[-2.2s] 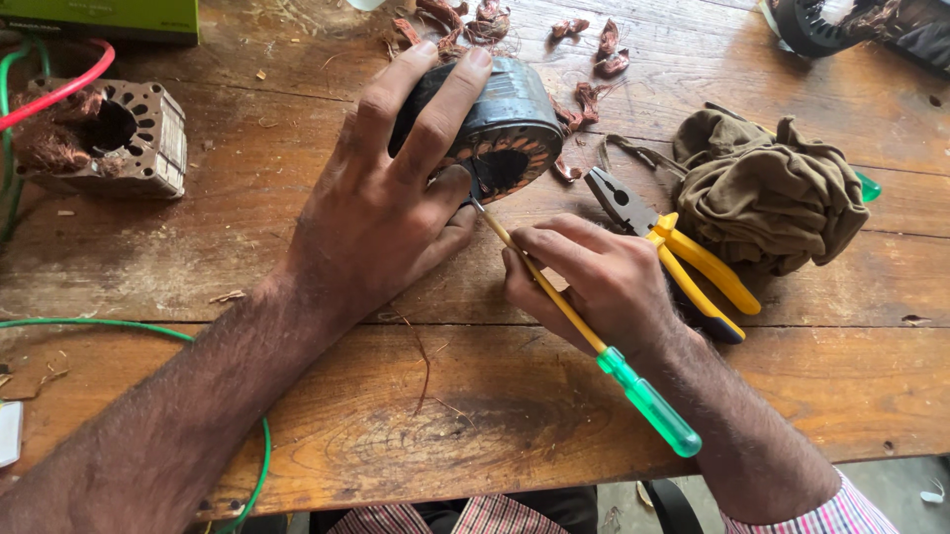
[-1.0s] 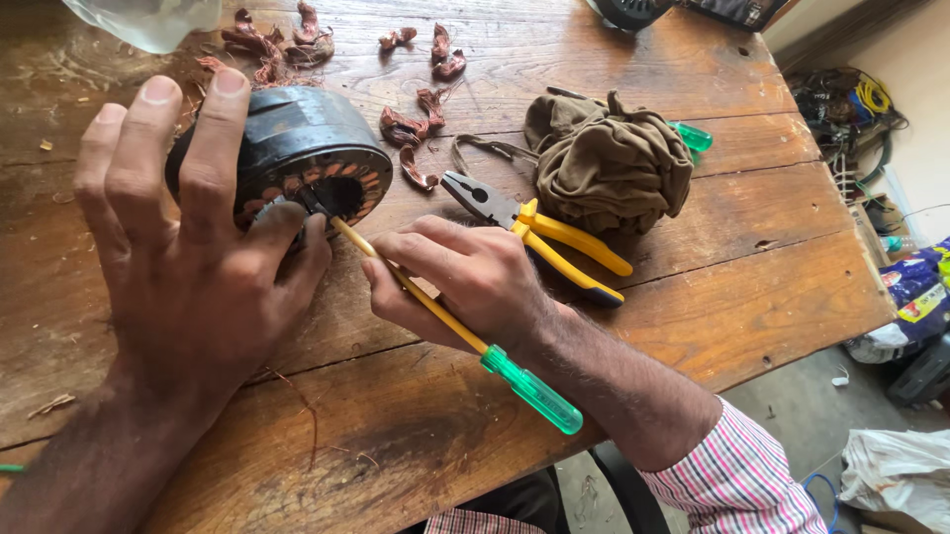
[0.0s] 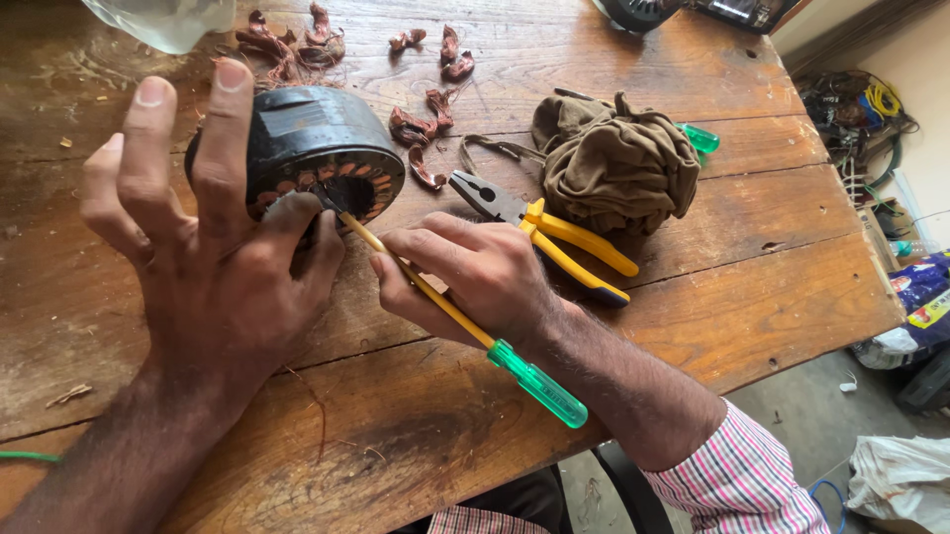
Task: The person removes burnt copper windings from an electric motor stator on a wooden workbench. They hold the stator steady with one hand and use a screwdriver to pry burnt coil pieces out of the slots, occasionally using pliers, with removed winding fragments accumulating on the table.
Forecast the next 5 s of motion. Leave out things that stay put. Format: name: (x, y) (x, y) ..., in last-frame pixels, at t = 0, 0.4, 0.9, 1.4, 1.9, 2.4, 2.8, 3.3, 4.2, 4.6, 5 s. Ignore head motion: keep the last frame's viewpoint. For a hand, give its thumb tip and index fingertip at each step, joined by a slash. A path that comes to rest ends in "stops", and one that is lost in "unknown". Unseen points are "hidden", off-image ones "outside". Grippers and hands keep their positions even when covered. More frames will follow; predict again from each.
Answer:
screwdriver with green handle and yellow shaft: (465, 322) (468, 320) (469, 319) (485, 312) (485, 313) (487, 303) (470, 309) (473, 302) (490, 314) (494, 308) (482, 308)
round black motor stator with copper windings: (304, 159) (315, 155) (321, 155) (327, 155) (338, 155) (339, 153) (339, 153) (342, 149) (342, 152) (343, 152) (325, 154)
left hand: (320, 233)/(290, 213) (329, 231)/(299, 219) (319, 220)/(303, 198) (332, 226)/(306, 189) (350, 235)/(326, 205) (365, 240)/(335, 211) (366, 240)/(341, 190) (360, 228)/(333, 179) (370, 226)/(349, 204) (365, 233)/(339, 205) (358, 230)/(342, 209)
right hand: (387, 263)/(389, 247) (387, 258)/(389, 242) (386, 253)/(390, 240) (399, 246)/(403, 237) (402, 266)/(406, 258) (395, 255)/(398, 247) (386, 247)/(382, 223) (384, 231)/(389, 219) (399, 264)/(400, 251) (405, 259)/(406, 251) (393, 261)/(398, 256)

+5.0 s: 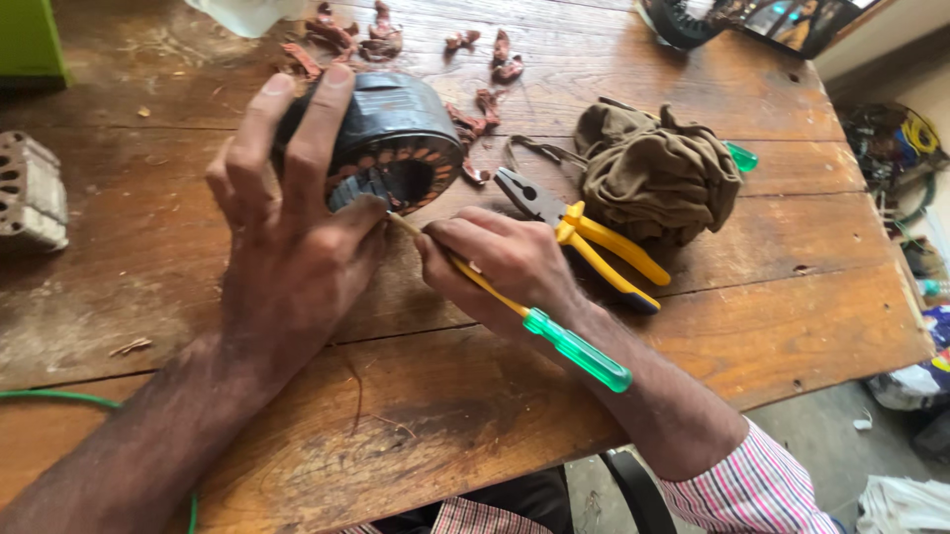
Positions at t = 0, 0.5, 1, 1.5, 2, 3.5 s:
screwdriver with green handle and yellow shaft: (511, 304) (484, 296) (532, 303) (516, 302) stops
left hand: (397, 219)/(385, 197) (392, 218)/(367, 171) (391, 212)/(389, 174) (403, 222)/(382, 196) (399, 220)/(380, 199) (397, 215)/(387, 192)
right hand: (428, 251)/(434, 246) (413, 234)/(416, 209) (453, 232)/(457, 224) (437, 249)/(442, 239) (434, 247)/(436, 232) (429, 237)/(427, 221)

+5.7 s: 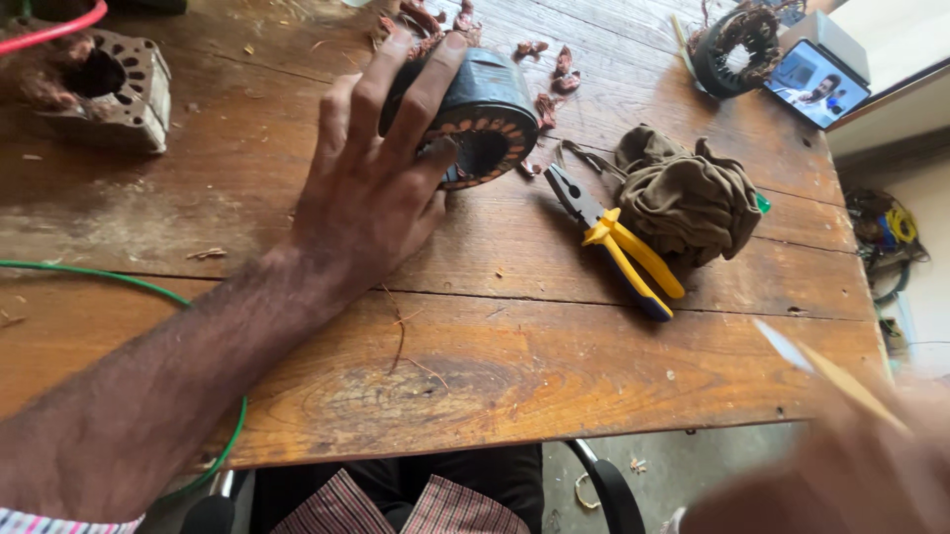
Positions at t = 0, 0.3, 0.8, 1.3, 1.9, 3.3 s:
screwdriver with green handle and yellow shaft: hidden (632, 305) (562, 309) (546, 315) (528, 320) (539, 317)

